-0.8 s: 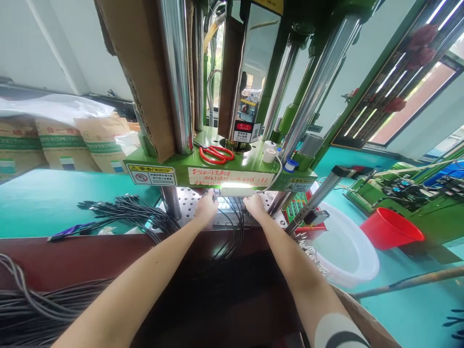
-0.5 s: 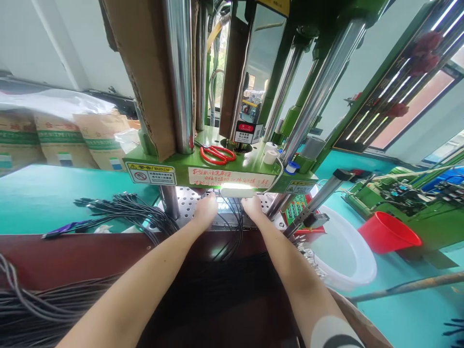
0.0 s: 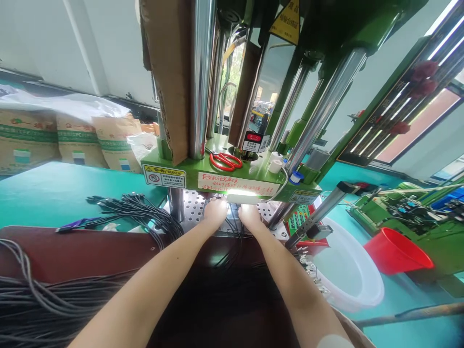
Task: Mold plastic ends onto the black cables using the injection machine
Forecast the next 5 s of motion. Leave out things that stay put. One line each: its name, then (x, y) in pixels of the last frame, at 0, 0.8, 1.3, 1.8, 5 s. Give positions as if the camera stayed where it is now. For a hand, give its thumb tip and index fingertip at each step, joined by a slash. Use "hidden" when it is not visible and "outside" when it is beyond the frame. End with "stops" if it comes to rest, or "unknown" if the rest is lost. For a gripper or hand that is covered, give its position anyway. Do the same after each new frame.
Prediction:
left hand: (224, 206)/(224, 204) (231, 206)/(233, 207) stops
right hand: (241, 207)/(239, 205) (234, 203)/(231, 204) (251, 207)/(247, 206) (251, 208)/(245, 203) (297, 342)/(298, 327)

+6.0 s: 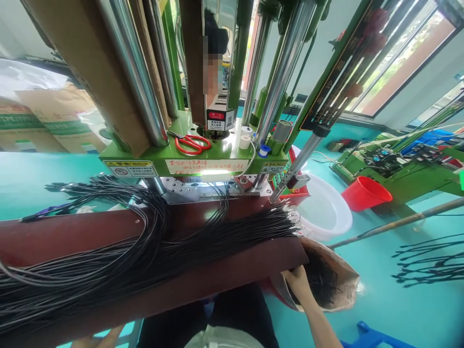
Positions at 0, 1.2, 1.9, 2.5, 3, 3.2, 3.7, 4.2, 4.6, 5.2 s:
slotted metal fixture bar: (231, 197) (231, 197) (231, 197) (231, 197) (231, 197) (231, 197) (231, 197) (231, 197) (239, 195) (246, 193)
small bunch of black cables: hidden hidden (243, 224) (250, 224) (251, 221) (252, 220) (252, 276) (242, 260) (249, 260) (222, 236)
left hand: (130, 308)/(116, 304) (222, 290)/(220, 265) (239, 233)/(239, 232) (242, 227)/(235, 230) unknown
right hand: (280, 263)/(281, 255) (286, 262)/(287, 255) (293, 286)/(284, 272) (265, 249)/(258, 233) (249, 244)/(248, 224) (274, 231)/(265, 203) (242, 280)/(225, 279) (232, 227)/(215, 228) (236, 238)/(224, 221) (255, 198)/(250, 193)

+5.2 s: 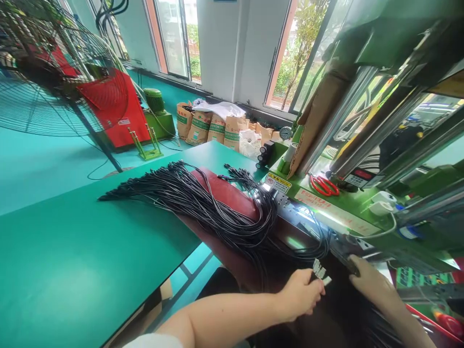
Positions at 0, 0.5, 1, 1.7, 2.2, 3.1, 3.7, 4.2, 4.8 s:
slotted metal fixture bar: (344, 257) (342, 292) (351, 301) (356, 298) (337, 289) (335, 292) (336, 291) (334, 292) (326, 290)
small bunch of black cables: (313, 280) (336, 309) (336, 321) (329, 310) (332, 314) (322, 311) (308, 300) (316, 325) (314, 324)
left hand: (329, 281)/(327, 290) (349, 322)/(343, 326) (361, 340)/(347, 341) (350, 317)/(339, 315) (357, 333)/(336, 326) (349, 318)/(332, 318) (327, 279)/(326, 288) (338, 301)/(327, 303) (334, 295)/(323, 296)
right hand: (356, 272)/(348, 261) (360, 323)/(347, 305) (375, 338)/(357, 313) (378, 347)/(364, 319) (362, 342)/(349, 313) (367, 347)/(348, 314) (363, 347)/(349, 316) (367, 347)/(348, 315) (355, 342)/(339, 310)

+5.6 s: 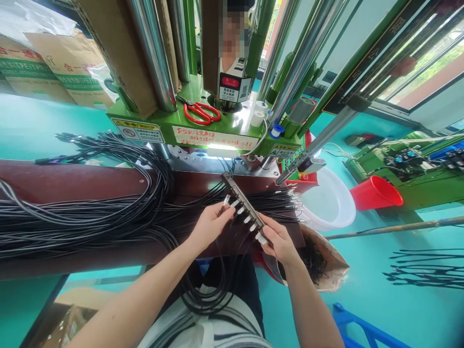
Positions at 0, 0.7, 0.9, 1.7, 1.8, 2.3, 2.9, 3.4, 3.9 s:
slotted metal fixture bar: (244, 202) (239, 205) (242, 205) (235, 208) (233, 209) (256, 208) (230, 181) stops
small bunch of black cables: (233, 235) (231, 238) (232, 237) (227, 242) (226, 242) (242, 240) (242, 212) (238, 208) (239, 208)
left hand: (235, 208)/(229, 218) (231, 205)/(226, 217) (225, 199)/(215, 221) (224, 204)/(209, 222) (224, 205)/(208, 222) (218, 196)/(219, 212) (191, 198)/(191, 210) (208, 178)/(203, 186) (211, 177)/(210, 180)
right hand: (263, 225)/(253, 213) (256, 227)/(249, 213) (261, 227)/(252, 214) (256, 231)/(247, 217) (256, 233)/(247, 218) (272, 235)/(266, 219) (256, 187)/(248, 185) (246, 179)/(243, 178) (246, 178)/(242, 179)

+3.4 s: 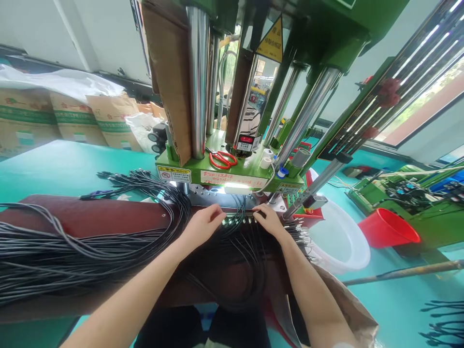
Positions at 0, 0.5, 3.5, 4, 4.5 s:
small bunch of black cables: (239, 206) (239, 206) (242, 205) (243, 199) (249, 210)
small bunch of black cables: (248, 244) (248, 240) (249, 234) stops
left hand: (225, 214)/(220, 221) (225, 212)/(223, 215) (243, 194)/(245, 194) (244, 191)/(245, 188) (250, 194)/(255, 196)
right hand: (255, 214)/(252, 212) (256, 213)/(252, 213) (284, 220)/(279, 214) unknown

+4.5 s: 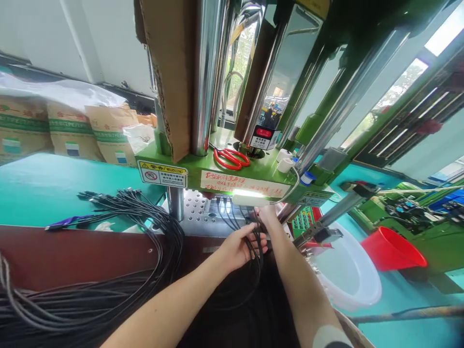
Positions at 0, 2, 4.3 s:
slotted metal fixture bar: hidden (232, 246) (239, 204)
small bunch of black cables: (257, 295) (251, 303) (242, 232)

